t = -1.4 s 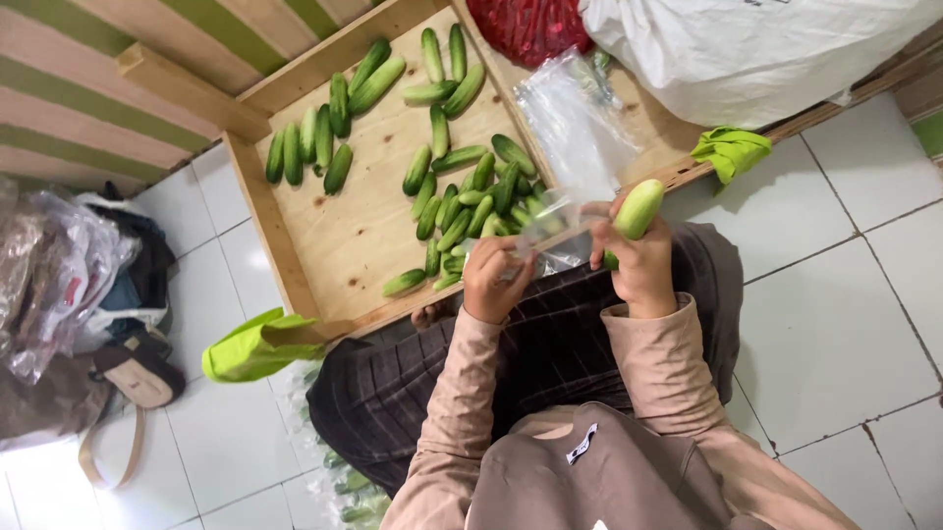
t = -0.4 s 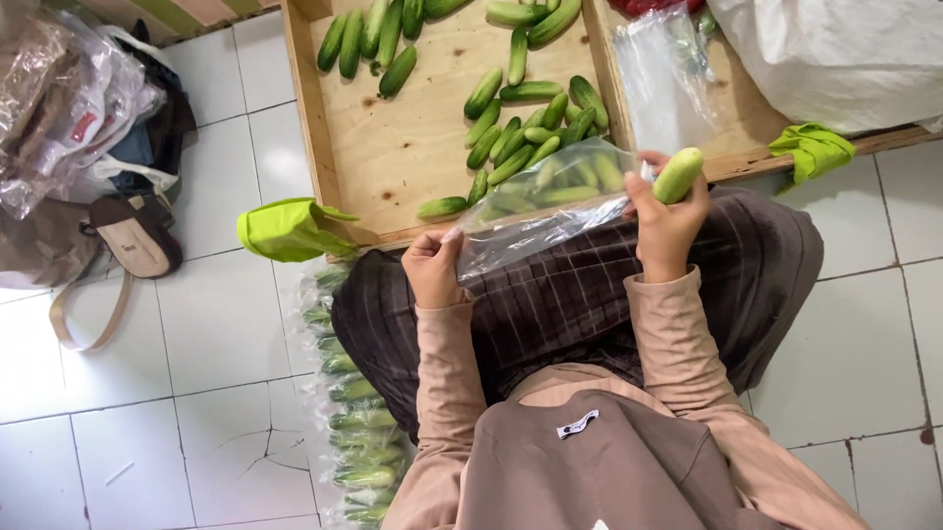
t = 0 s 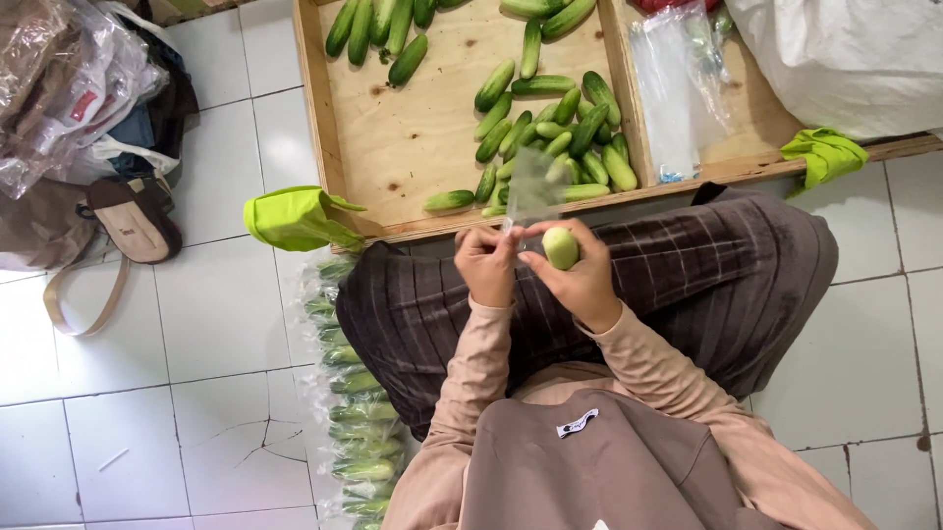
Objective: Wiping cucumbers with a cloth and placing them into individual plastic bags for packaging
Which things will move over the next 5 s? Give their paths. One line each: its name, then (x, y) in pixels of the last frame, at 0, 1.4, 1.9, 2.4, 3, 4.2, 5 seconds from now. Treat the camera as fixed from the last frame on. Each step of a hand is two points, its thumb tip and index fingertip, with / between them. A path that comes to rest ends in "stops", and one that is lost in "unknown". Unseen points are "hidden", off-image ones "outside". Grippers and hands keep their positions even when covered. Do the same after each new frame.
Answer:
pale green cucumber: (560, 247) (494, 212) (499, 212) (504, 213) (501, 220) (523, 253) hidden
clear plastic bag: (530, 188) (459, 203) (468, 202) (461, 206) (498, 223) (519, 237) (541, 251)
left hand: (522, 227)/(505, 243) (463, 193)/(460, 188) (493, 200)/(493, 198) (492, 205)/(495, 205) (484, 208)/(488, 209) (543, 244)/(537, 248) (544, 255)/(532, 263)
right hand: (519, 254)/(533, 234) (496, 231)/(506, 196) (503, 225)/(497, 197) (498, 221)/(511, 197) (509, 231)/(496, 207) (555, 194)/(553, 191) (544, 227)/(555, 232)

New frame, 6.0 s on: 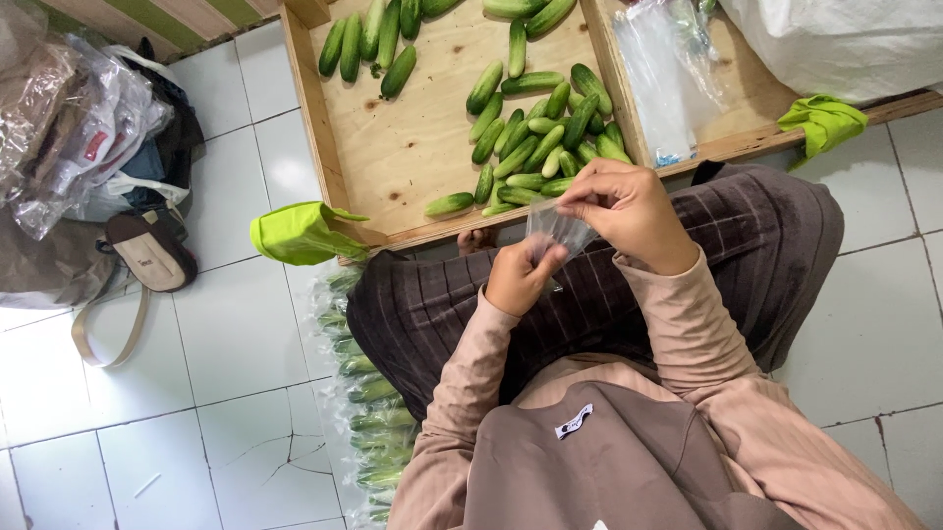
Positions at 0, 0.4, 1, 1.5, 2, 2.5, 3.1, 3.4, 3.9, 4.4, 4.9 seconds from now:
pale green cucumber: hidden (545, 285) hidden hidden hidden (534, 283) (588, 227) (541, 190) (531, 197) (532, 207) (535, 215)
clear plastic bag: (554, 236) (533, 241) (549, 239) (552, 254) (532, 246) (534, 272) (586, 226) (539, 188) (530, 195) (531, 207) (530, 215)
left hand: (563, 251)/(553, 256) (548, 244)/(541, 271) (556, 245)/(537, 270) (557, 261)/(539, 256) (529, 249)/(514, 244) (555, 225)/(545, 226) (538, 188)/(534, 190) (530, 189)/(521, 190) (516, 198)/(512, 201) (524, 223)/(517, 225) (525, 225)/(523, 219)
right hand: (554, 204)/(557, 202) (566, 258)/(538, 186) (547, 250)/(536, 218) (556, 246)/(564, 251) (557, 237)/(553, 245) (540, 223)/(535, 232) (549, 212)/(554, 220) (521, 207)/(518, 220) (523, 219)/(519, 219) (532, 218)/(532, 217) (540, 223)/(531, 232)

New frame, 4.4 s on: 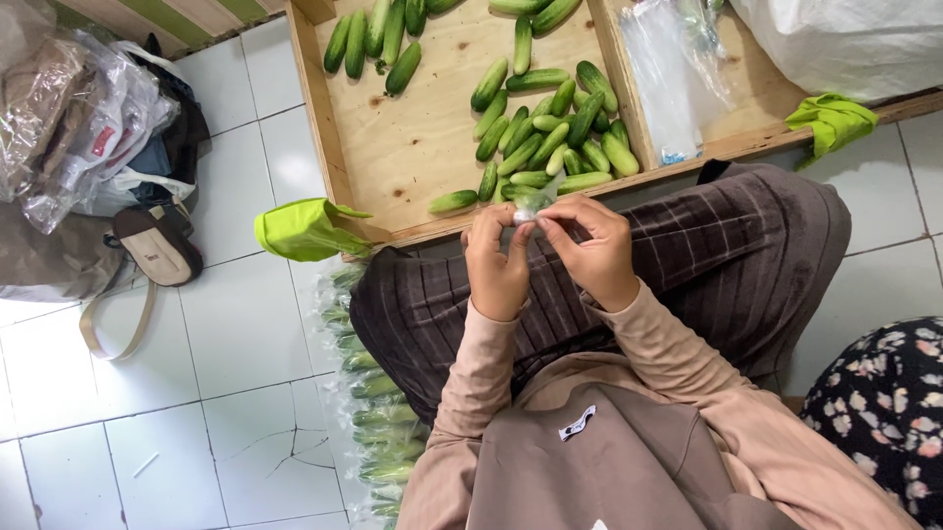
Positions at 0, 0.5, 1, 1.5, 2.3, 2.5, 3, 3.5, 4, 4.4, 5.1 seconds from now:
pale green cucumber: (536, 205) (540, 211) hidden hidden (509, 256) (514, 262) (516, 254) (523, 251) (530, 249) stops
clear plastic bag: (535, 205) (536, 211) (542, 238) (534, 238) (505, 246) (512, 254) (513, 247) (521, 244) (529, 241) stops
left hand: (528, 222)/(521, 223) (530, 224)/(527, 218) (554, 248)/(547, 235) (546, 247)/(541, 239) (509, 224)/(505, 225) (519, 228)/(510, 228) (526, 231)/(526, 224) (535, 241)/(528, 227) (544, 239)/(539, 222) (548, 241)/(543, 223) (546, 239)/(548, 227)
right hand: (537, 216)/(537, 215) (544, 221)/(535, 230) (552, 230)/(552, 225) (544, 237)/(540, 231) (519, 249)/(517, 241) (519, 239)/(513, 219) (522, 234)/(526, 234) (530, 220)/(536, 228) (538, 217)/(543, 225) (546, 215)/(553, 225) (552, 210)/(558, 219)

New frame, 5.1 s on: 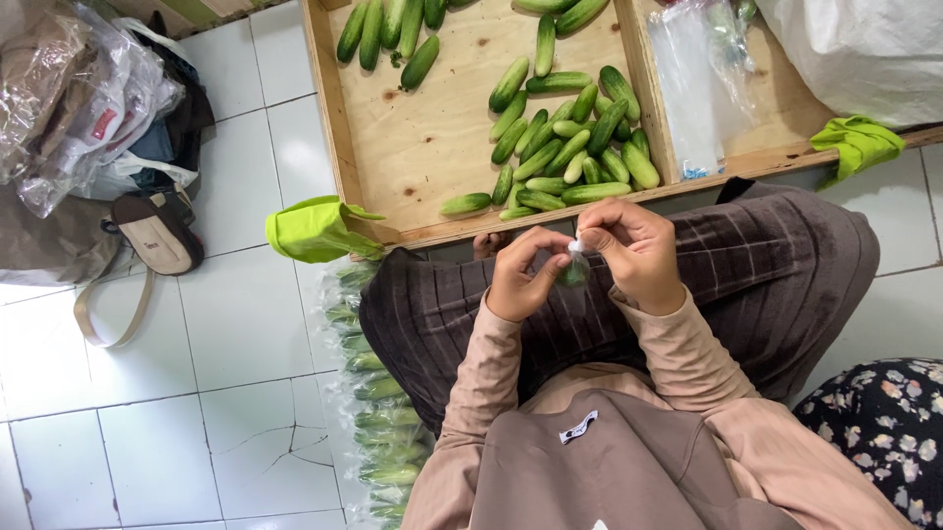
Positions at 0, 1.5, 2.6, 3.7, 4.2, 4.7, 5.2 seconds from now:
pale green cucumber: (573, 274) (329, 415) outside outside hidden hidden hidden
clear plastic bag: (573, 265) (317, 413) outside outside hidden hidden hidden
lime green cloth: (315, 231) (315, 231) (315, 231) (315, 231) (315, 231) (315, 231) (333, 209)
left hand: (571, 253)/(573, 240) (391, 352)/(367, 343) (420, 498)/(412, 515) (375, 364)/(362, 358) (521, 187)/(508, 169) (499, 177)/(490, 162) (344, 215)/(342, 203)
right hand: (580, 224)/(585, 233) (404, 351)/(386, 327) (420, 456)/(417, 447) (375, 379)/(366, 377) (519, 220)/(518, 214) stops

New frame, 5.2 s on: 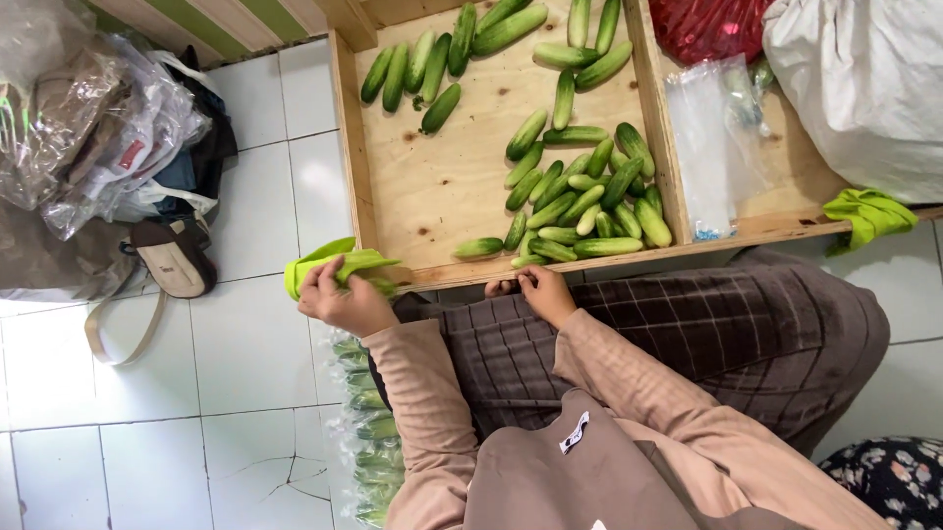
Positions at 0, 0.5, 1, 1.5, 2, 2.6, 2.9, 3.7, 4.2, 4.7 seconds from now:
lime green cloth: (336, 269) (506, 257) (581, 286) (576, 283) (574, 283) (573, 290) (564, 289) (565, 296) (544, 315) (544, 314)
green cucumber with pale end: (526, 134) (526, 134) (526, 134) (526, 134) (529, 134) (544, 116) (545, 148) (539, 308) (550, 301) (534, 300)
left hand: (347, 273)/(346, 263) (510, 278)/(529, 274) (549, 274)/(566, 264) (534, 225)/(536, 210) (531, 151)/(510, 134) (539, 126)/(548, 115) (530, 161)/(551, 153) (550, 330)/(531, 276) (562, 326)/(537, 280) (556, 322)/(525, 279)
right hand: (521, 277)/(515, 273) (518, 287)/(542, 223) (577, 287)/(588, 272) (584, 274)/(592, 269) (578, 286)/(586, 281) (572, 288)/(581, 282) (568, 291)/(577, 285) (561, 316)/(573, 286) (533, 311)/(554, 277) (583, 290)/(554, 284)

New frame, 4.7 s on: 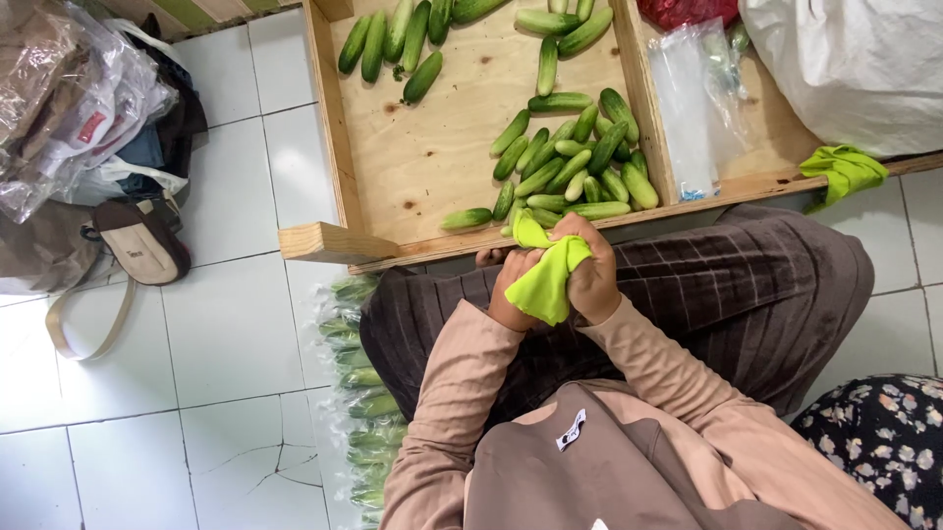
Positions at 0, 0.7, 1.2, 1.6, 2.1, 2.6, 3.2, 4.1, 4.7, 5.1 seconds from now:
lime green cloth: (545, 272) (588, 265) (548, 274) (546, 265) (548, 252) (539, 257) (542, 258) (544, 279) (553, 271) (556, 273)
green cucumber with pale end: (533, 263) (512, 264) (538, 258) (537, 240) (558, 226) (540, 225) (538, 226) (526, 240) (512, 239) (510, 241)
left hand: (552, 289)/(519, 247) (529, 287)/(490, 245) (544, 279)/(530, 245) (522, 256)/(525, 241) (520, 246)/(535, 234) (488, 241)/(508, 233) (525, 228)/(544, 229) (523, 241)/(526, 218) (505, 238)/(509, 214) (478, 234)/(501, 212)
right hand: (586, 243)/(554, 243) (581, 261)/(577, 229) (542, 267)/(545, 220) (535, 261)/(537, 220) (541, 255)/(543, 221) (538, 255)/(542, 230) (535, 258)/(538, 241) (532, 265)/(532, 266) (536, 269)/(538, 262) (535, 276)/(544, 245)

